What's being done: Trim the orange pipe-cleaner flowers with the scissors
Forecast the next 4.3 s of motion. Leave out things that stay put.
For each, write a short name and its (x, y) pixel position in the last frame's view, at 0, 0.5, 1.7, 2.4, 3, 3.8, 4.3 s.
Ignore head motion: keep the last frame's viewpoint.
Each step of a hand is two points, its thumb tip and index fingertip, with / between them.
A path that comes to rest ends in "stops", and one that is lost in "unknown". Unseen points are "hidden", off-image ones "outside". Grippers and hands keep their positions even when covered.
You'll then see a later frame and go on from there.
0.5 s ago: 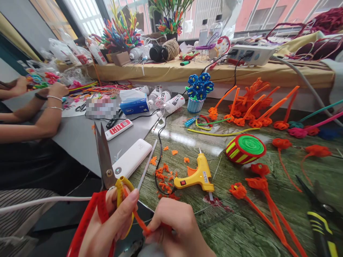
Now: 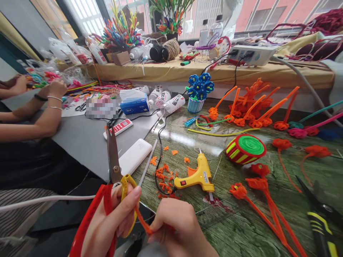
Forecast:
scissors with red and yellow handles: (115, 178) hidden (120, 177) (123, 176) (131, 184) (133, 191) (128, 193)
orange pipe-cleaner flower: (150, 231) (156, 225) (154, 240) (172, 226) (171, 233) (164, 233) (163, 242)
right hand: (146, 234)/(154, 244) (148, 224)/(151, 230) (142, 241)/outside (158, 234)/(163, 231) (158, 236)/(161, 232) (162, 225)/(162, 252) (161, 241)/outside

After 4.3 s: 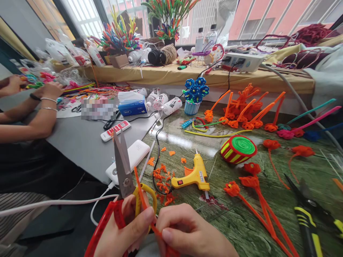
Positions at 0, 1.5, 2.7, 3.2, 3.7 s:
scissors with red and yellow handles: (127, 191) hidden (128, 170) (134, 185) (132, 175)
orange pipe-cleaner flower: (161, 236) (161, 224) (158, 235) (164, 220) (164, 230)
right hand: (159, 234)/outside (146, 228)/(153, 236) outside/(159, 255) (150, 214)/(158, 224) (165, 217)/(152, 249)

